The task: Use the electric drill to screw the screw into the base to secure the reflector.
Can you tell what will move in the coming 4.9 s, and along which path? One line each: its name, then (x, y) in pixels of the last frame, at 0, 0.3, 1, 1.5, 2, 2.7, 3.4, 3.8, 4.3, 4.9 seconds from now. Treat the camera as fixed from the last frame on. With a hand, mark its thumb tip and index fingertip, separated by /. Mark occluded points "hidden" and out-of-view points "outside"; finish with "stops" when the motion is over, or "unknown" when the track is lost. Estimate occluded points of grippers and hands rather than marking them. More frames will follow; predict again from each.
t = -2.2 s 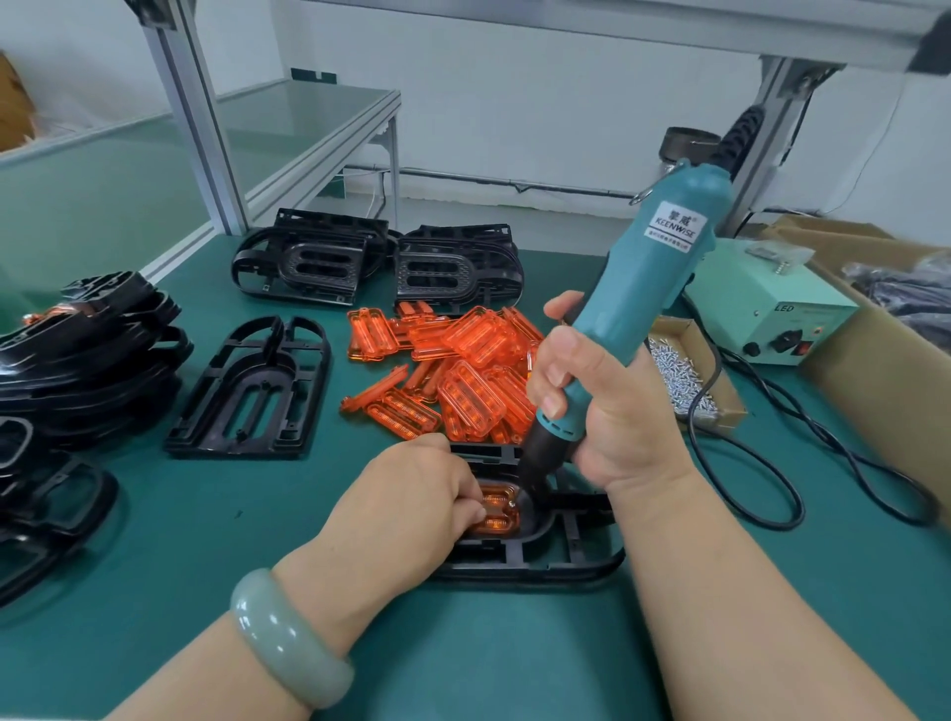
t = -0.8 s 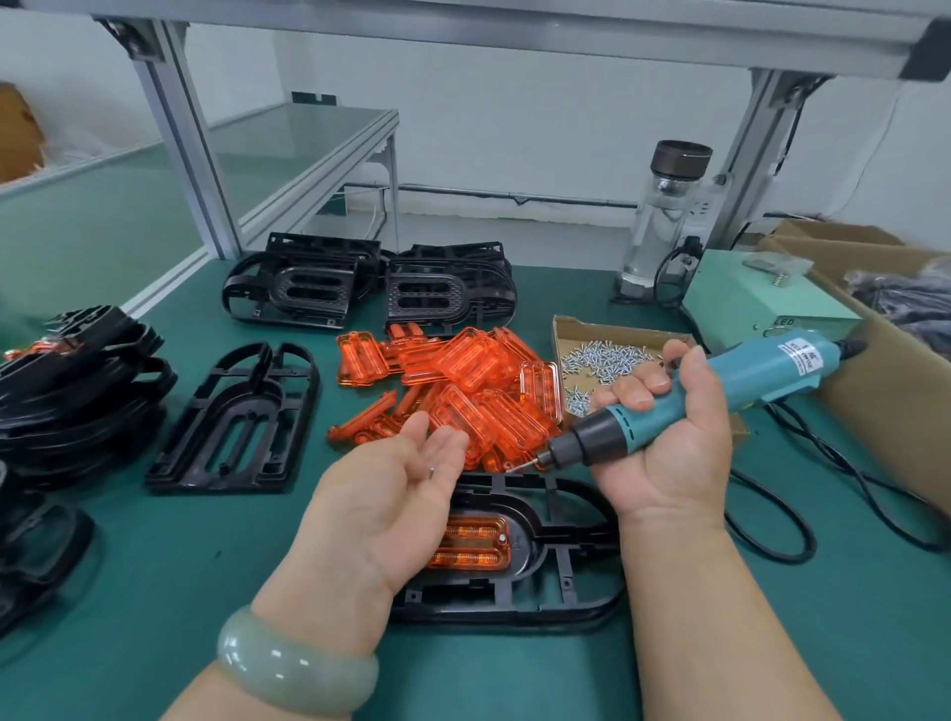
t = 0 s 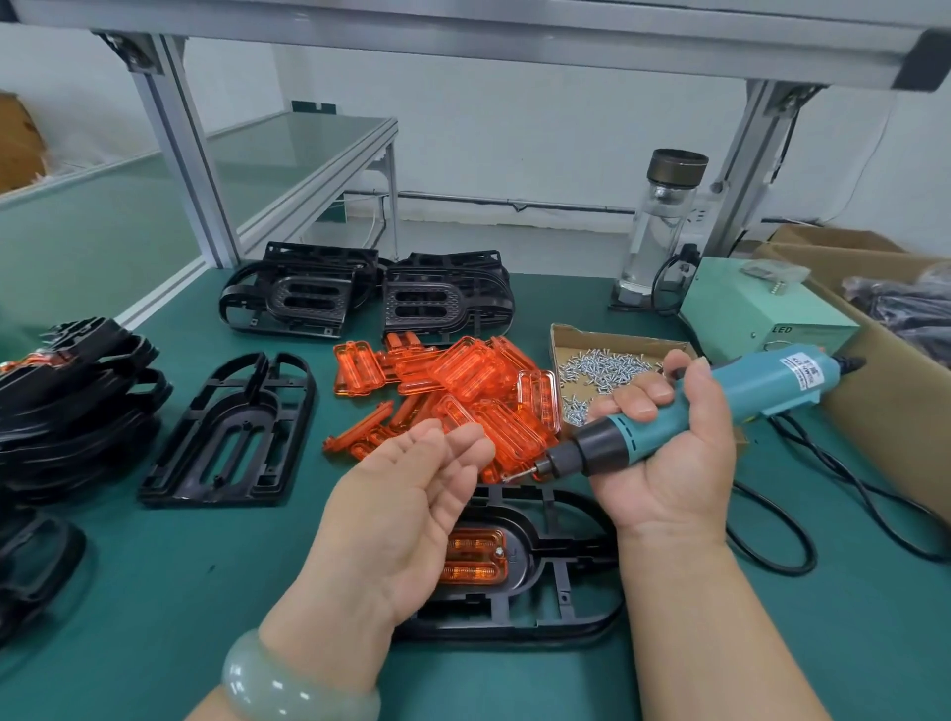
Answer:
teal electric screwdriver: (706, 404) (706, 408) (701, 410) (704, 409) (711, 416) (712, 414) (708, 418) (698, 415) (695, 400) (622, 372)
black plastic base: (513, 565) (513, 565) (513, 565) (513, 565) (513, 565) (513, 565) (513, 565) (513, 565) (493, 572) (507, 600)
orange reflector: (470, 556) (470, 556) (470, 556) (470, 556) (470, 556) (470, 556) (470, 556) (470, 556) (458, 556) (491, 561)
small silver screw: hidden hidden (501, 464) (506, 461) (512, 456) (515, 452) (496, 454) (501, 462) (486, 492) (456, 546)
left hand: (442, 431)/(448, 420) (460, 446)/(457, 438) (500, 464)/(524, 465) (495, 449)/(515, 451) (499, 445)/(518, 439) (499, 439)/(522, 452) (478, 442)/(486, 445) (492, 464)/(493, 450) (430, 556)/(435, 501) (472, 567)/(467, 507)
right hand: (689, 360)/(673, 363) (697, 360)/(682, 364) (697, 359)/(681, 365) (701, 358)/(683, 362) (723, 362)/(693, 368) (719, 361)/(691, 369) (723, 361)/(691, 370) (704, 362)/(676, 373) (670, 342)/(660, 374) (556, 344)/(567, 361)

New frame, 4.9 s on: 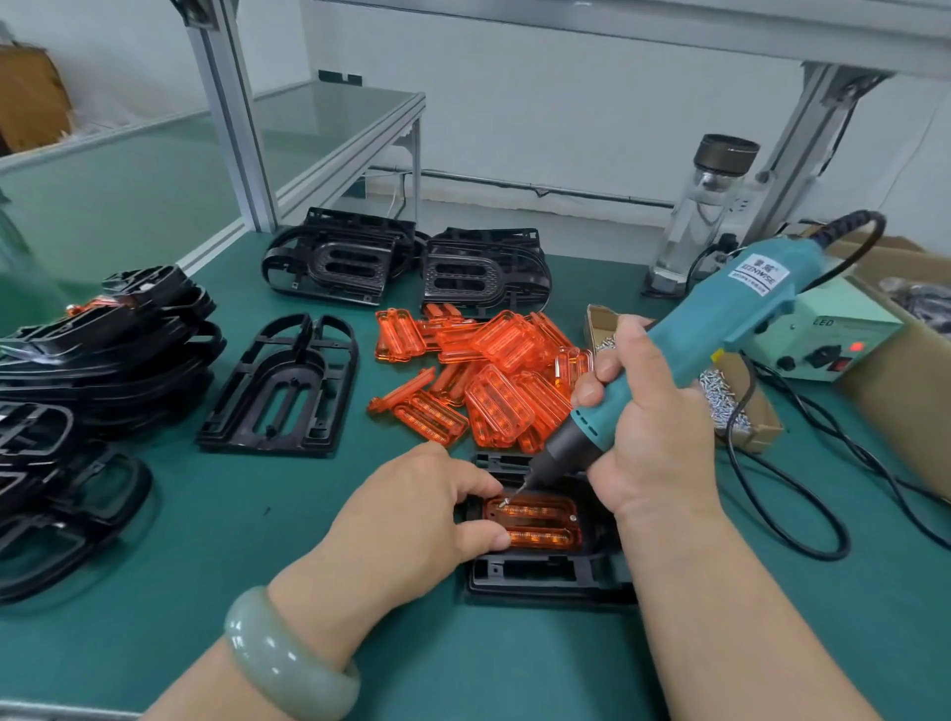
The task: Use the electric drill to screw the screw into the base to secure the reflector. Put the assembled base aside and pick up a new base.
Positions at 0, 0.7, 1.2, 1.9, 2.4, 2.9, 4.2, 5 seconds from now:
teal electric screwdriver: (681, 345) (643, 315) (595, 301) (611, 315) (625, 315) (773, 293) hidden hidden
black plastic base: (557, 553) (556, 555) (554, 556) (560, 555) (556, 550) (584, 532) hidden hidden
right hand: (614, 315)/(624, 333) (559, 322)/(565, 321) (506, 340)/(497, 312) (506, 365)/(518, 338) (529, 353)/(521, 325) (698, 266)/(701, 263) unknown

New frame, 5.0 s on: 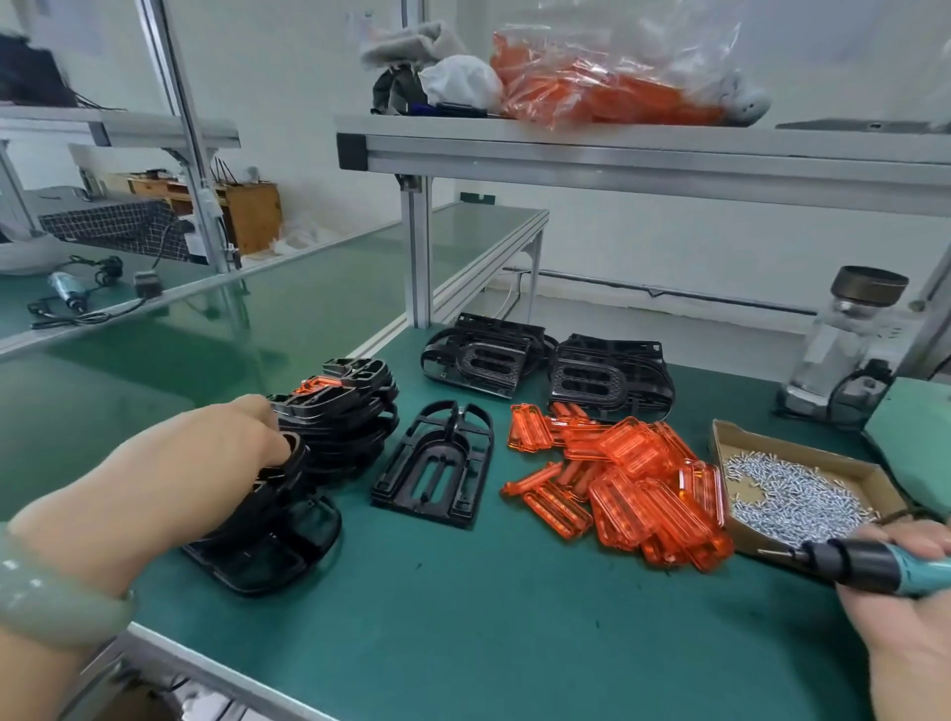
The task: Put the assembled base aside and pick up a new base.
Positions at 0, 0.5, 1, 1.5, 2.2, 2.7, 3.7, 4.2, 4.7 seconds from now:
teal electric screwdriver: hidden hidden hidden (913, 536) (897, 514) (911, 534) (947, 546) outside outside
black plastic base: (611, 379) (611, 379) (611, 379) (617, 375) (623, 381) (591, 338) (625, 478) (659, 609) (663, 633)

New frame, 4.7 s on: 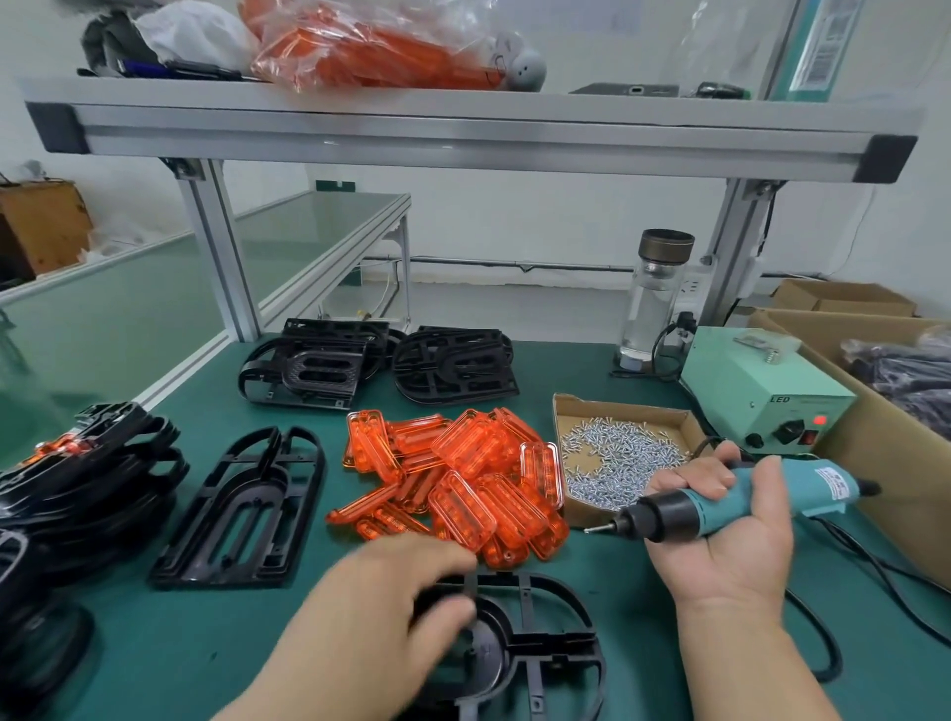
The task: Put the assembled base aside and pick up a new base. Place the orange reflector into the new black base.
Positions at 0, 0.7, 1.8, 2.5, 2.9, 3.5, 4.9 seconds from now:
teal electric screwdriver: (743, 497) (734, 495) (729, 495) (726, 494) (725, 493) (721, 494) (716, 495)
orange reflector: (462, 508) (453, 470) (511, 559) (465, 594) (424, 614) (425, 645) (446, 647)
left hand: (490, 587)/(503, 532) (443, 464)/(466, 464) (486, 541)/(530, 547) (463, 564)/(478, 558) (436, 577)/(425, 588) (433, 606)/(423, 621) (441, 629)/(450, 624)
right hand: (771, 446)/(732, 447) (782, 458)/(729, 444) (745, 447)/(713, 449) (739, 445)/(707, 449) (740, 446)/(706, 448) (730, 442)/(700, 451) (726, 443)/(698, 452)

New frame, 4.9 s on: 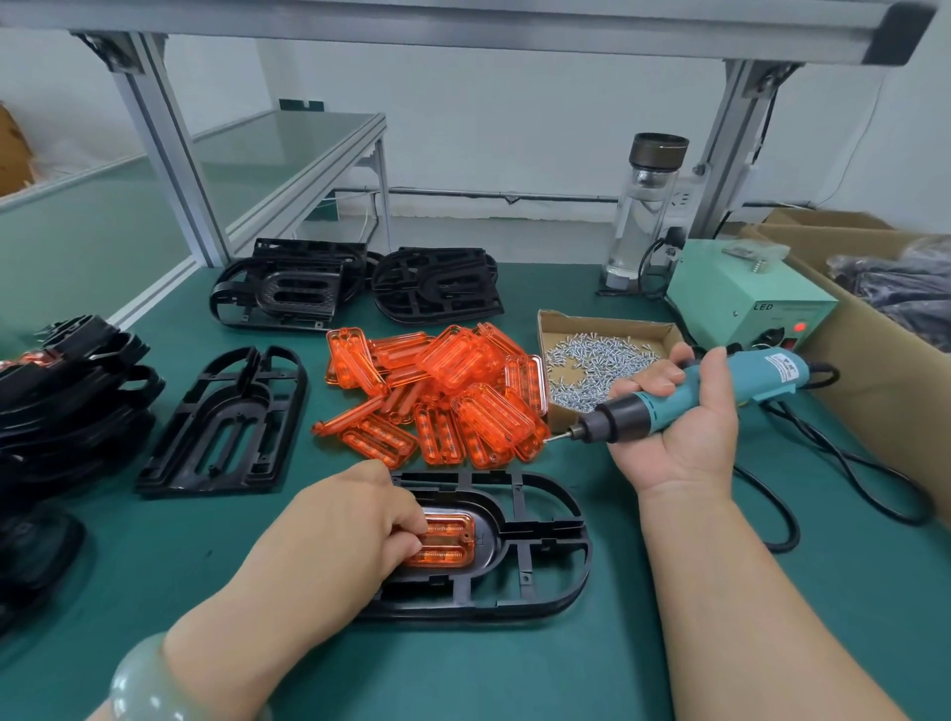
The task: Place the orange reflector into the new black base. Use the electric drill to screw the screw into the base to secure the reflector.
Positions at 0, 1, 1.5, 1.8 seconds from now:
left hand: (429, 521)/(438, 517) (572, 349)/(582, 323) (570, 370)/(575, 373) (594, 353)/(594, 357)
right hand: (708, 342)/(681, 352) (736, 339)/(703, 345) stops

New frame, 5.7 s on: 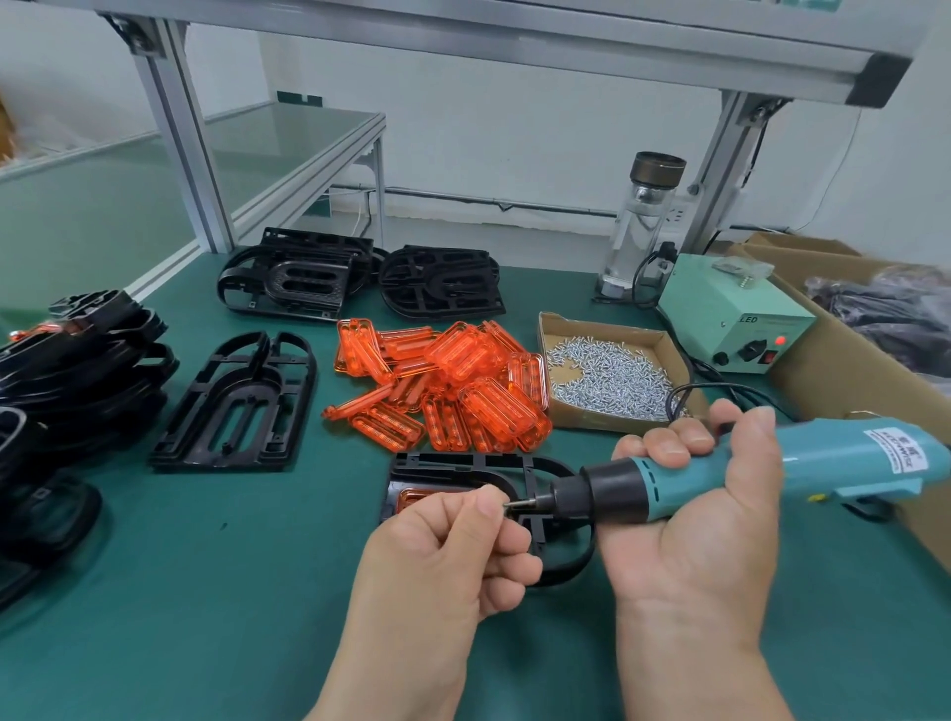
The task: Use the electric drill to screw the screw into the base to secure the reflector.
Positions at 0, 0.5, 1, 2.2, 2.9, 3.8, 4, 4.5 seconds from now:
teal electric screwdriver: hidden hidden hidden (669, 367) (655, 350) (594, 310) (580, 305) (583, 306)
black plastic base: (498, 498) (498, 498) (498, 498) (490, 525) stops
orange reflector: (416, 501) hidden hidden (475, 521) stops

